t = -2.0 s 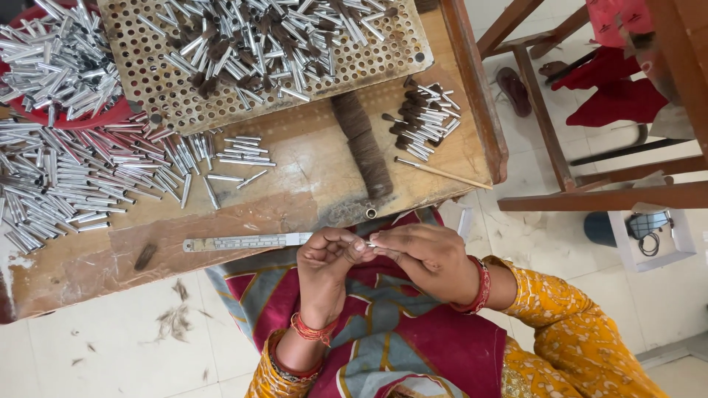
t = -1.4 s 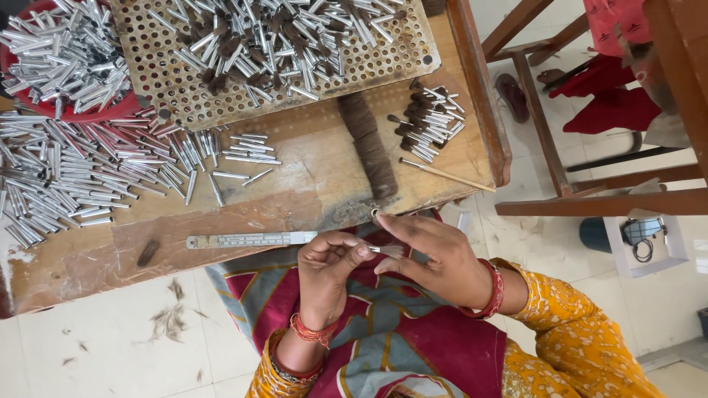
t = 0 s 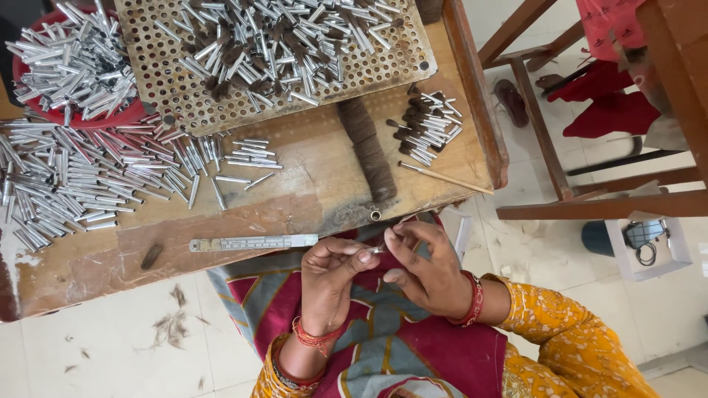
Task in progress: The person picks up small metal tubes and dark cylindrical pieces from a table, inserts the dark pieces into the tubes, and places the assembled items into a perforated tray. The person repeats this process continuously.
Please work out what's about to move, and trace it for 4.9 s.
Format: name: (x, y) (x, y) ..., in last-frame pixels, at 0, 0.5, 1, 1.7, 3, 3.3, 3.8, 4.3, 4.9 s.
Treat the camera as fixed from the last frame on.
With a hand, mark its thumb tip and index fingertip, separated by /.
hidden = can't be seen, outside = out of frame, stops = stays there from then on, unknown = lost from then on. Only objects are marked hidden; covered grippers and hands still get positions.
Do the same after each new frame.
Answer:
wooden stick with metal tip: (445, 179) (445, 179) (428, 226) (411, 246) (450, 176) stops
small silver metal tube: (371, 251) (364, 241) (340, 224) (360, 233) (385, 239) (386, 242) (379, 242) (372, 252) (338, 238)
tuft of brown bristles: (381, 250) (375, 242) hidden hidden (377, 239) (377, 242) (371, 244) (365, 248) (326, 238)
left hand: (364, 255)/(357, 250) (364, 249)/(359, 235) (339, 229)/(337, 222) (358, 239)/(349, 233) (384, 253)/(382, 244) (387, 256)/(384, 247) (380, 258)/(375, 245) (361, 282)/(360, 269) (294, 257)/(292, 237)
right hand: (382, 273)/(383, 234) (382, 248)/(383, 235) (422, 232)/(414, 218) (413, 249)/(390, 237) (388, 240)/(390, 233) (390, 240)/(393, 236) (384, 248)/(382, 234) (373, 261)/(372, 250) (353, 248)/(335, 236)

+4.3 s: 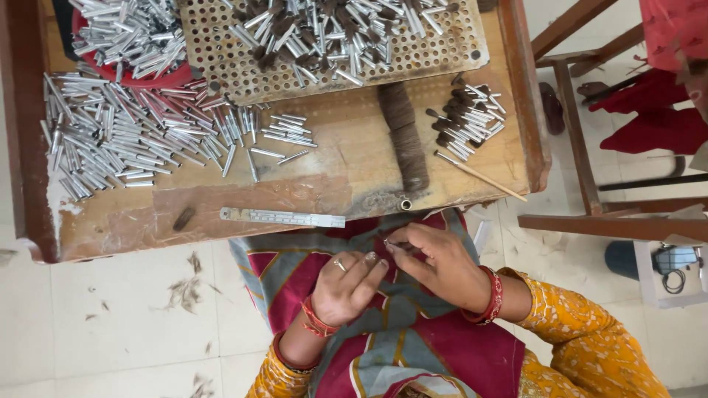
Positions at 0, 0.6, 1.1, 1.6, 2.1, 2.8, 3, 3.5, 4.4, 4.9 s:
small silver metal tube: (393, 245) (360, 228) (355, 227) (445, 163) hidden hidden hidden hidden hidden hidden
tuft of brown bristles: (386, 241) (348, 226) (342, 227) hidden hidden hidden hidden hidden hidden hidden
tuft of brown bristles: hidden hidden hidden hidden hidden (425, 190) (424, 194) (418, 189) (387, 239) (407, 245)
left hand: (378, 274)/(380, 260) (315, 241)/(315, 221) (316, 242)/(316, 220) (332, 220)/(329, 204) (410, 182)/(417, 177) (415, 191)/(413, 180) (414, 194)/(410, 183) (414, 188)/(409, 174) (408, 243)/(403, 222) (409, 244)/(407, 248)
right hand: (393, 254)/(392, 243) (373, 240)/(357, 226) (369, 243)/(351, 227) (453, 183)/(446, 164) (442, 215)/(426, 200) (429, 212)/(428, 202) (436, 218)/(427, 204) (431, 217)/(430, 205) (437, 242)/(432, 227) (424, 262)/(422, 229)

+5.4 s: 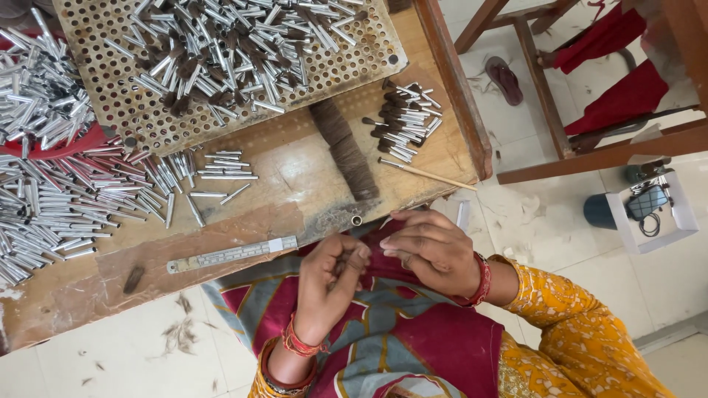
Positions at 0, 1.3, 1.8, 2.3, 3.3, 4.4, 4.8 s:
small brass cup mould: (356, 220) (358, 232) (361, 235) (360, 222) stops
tuft of brown bristles: (356, 252) (357, 228) (361, 232) (360, 220) stops
left hand: (361, 252)/(363, 252) (355, 242)/(340, 212) (361, 246)/(336, 212) (267, 213)/(256, 201) (235, 217)/(229, 202) (364, 232)/(347, 221) (356, 231)/(347, 221)
right hand: (397, 250)/(389, 242) (372, 247)/(358, 221) (375, 255)/(362, 218) (366, 231)/(362, 215) (367, 233)/(361, 219) (373, 232)/(356, 213) (370, 238)/(356, 214)

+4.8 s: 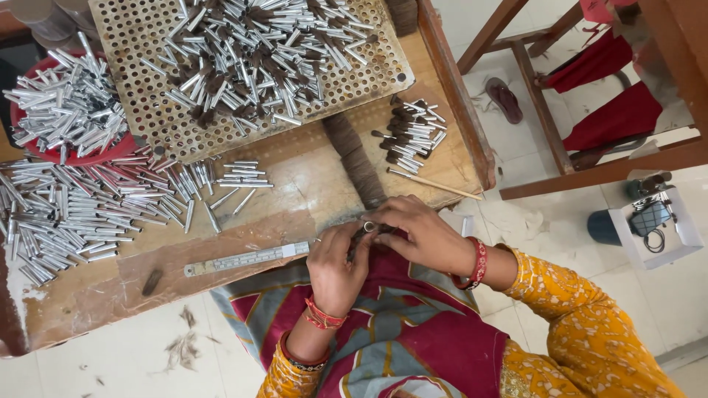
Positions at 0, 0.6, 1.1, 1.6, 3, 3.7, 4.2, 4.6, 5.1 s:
tuft of brown bristles: (368, 226) (366, 225) (374, 252) (382, 259) (382, 252) (384, 255) (386, 257) (387, 257) (375, 266)
left hand: (366, 235)/(358, 225) (365, 235)/(359, 225) (371, 258)/(384, 253) (373, 263)/(378, 262) (220, 201)/(219, 193) (225, 205)/(226, 200) (203, 205)/(203, 194) (247, 213)/(238, 207) (356, 262)/(352, 254)
right hand: (380, 241)/(366, 218) (373, 229)/(367, 220) (390, 254)/(383, 249) (399, 254)/(390, 250) (396, 257)/(387, 250) (398, 260)/(389, 252) (402, 260)/(391, 253) (399, 261)/(391, 253) (392, 267)/(386, 261)

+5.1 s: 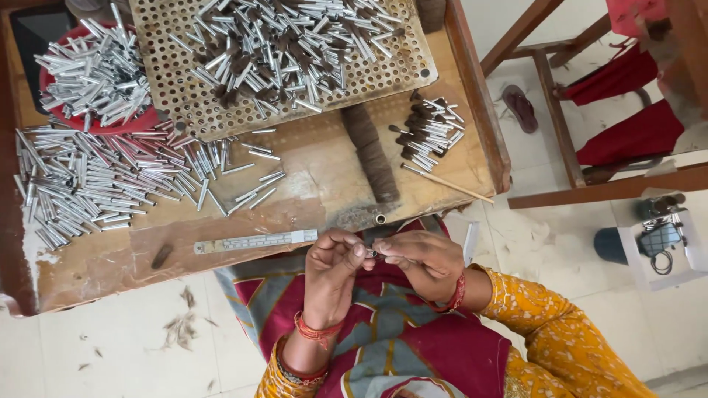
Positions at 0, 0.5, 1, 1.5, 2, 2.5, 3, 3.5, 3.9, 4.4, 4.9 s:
wooden stick with metal tip: (447, 184) (447, 184) (447, 184) (447, 184) (447, 184) (447, 184) (447, 184) (447, 184) (416, 234) (408, 241) (438, 186)
small silver metal tube: (367, 253) (368, 256) (362, 246) (361, 252) (362, 249) (364, 250) (363, 248) (349, 235) (337, 221) (356, 229) (354, 228)
left hand: (358, 249)/(355, 241) (359, 251)/(357, 247) (352, 246)/(348, 244) (355, 250)/(352, 246) (356, 252)/(348, 242) (355, 253)/(351, 246) (357, 252)/(350, 248) (352, 238)/(351, 231) (335, 225)/(335, 217) (353, 232)/(348, 228) (361, 239)/(358, 228)
right hand: (394, 255)/(388, 248) (387, 257)/(381, 246) (380, 252)/(370, 239) (380, 260)/(366, 242) (384, 260)/(373, 240) (381, 260)/(374, 242) (378, 269)/(372, 236) (414, 215)/(414, 192) (418, 238)/(405, 223) (407, 247)/(392, 233) (436, 192)/(429, 181)

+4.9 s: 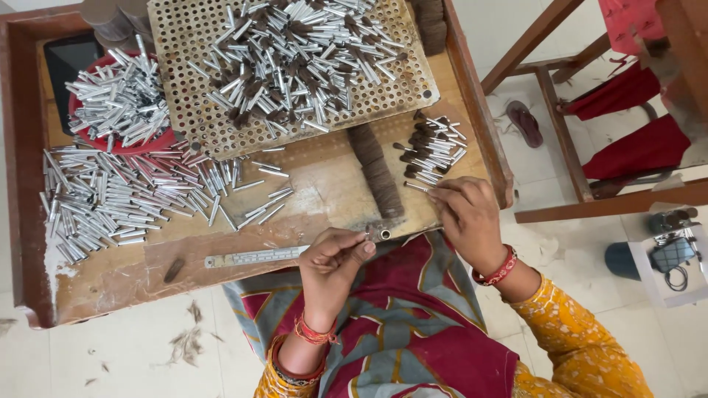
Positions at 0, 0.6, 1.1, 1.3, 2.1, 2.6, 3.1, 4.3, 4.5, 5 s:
tuft of brown bristles: hidden (378, 240) (383, 240) (381, 239) (330, 248) (324, 248) hidden hidden hidden hidden
small silver metal tube: (361, 238) (386, 239) (393, 236) (378, 248) (343, 249) (337, 248) hidden hidden hidden hidden
left hand: (367, 248)/(364, 237) (384, 256)/(381, 248) (387, 258)/(385, 247) (383, 259)/(369, 246) (302, 265)/(298, 243) (300, 265)/(300, 242) (340, 228)/(338, 215) (391, 208)/(391, 196) (390, 202)/(389, 190) (372, 197)/(363, 192)
right hand: (441, 202)/(434, 190) (387, 246)/(388, 238) (391, 242)/(394, 238) (386, 255)/(387, 242) (359, 258)/(342, 247) (350, 258)/(333, 248) (437, 175)/(432, 160) (406, 225)/(404, 216) (411, 230)/(409, 224) (414, 235)/(402, 219)

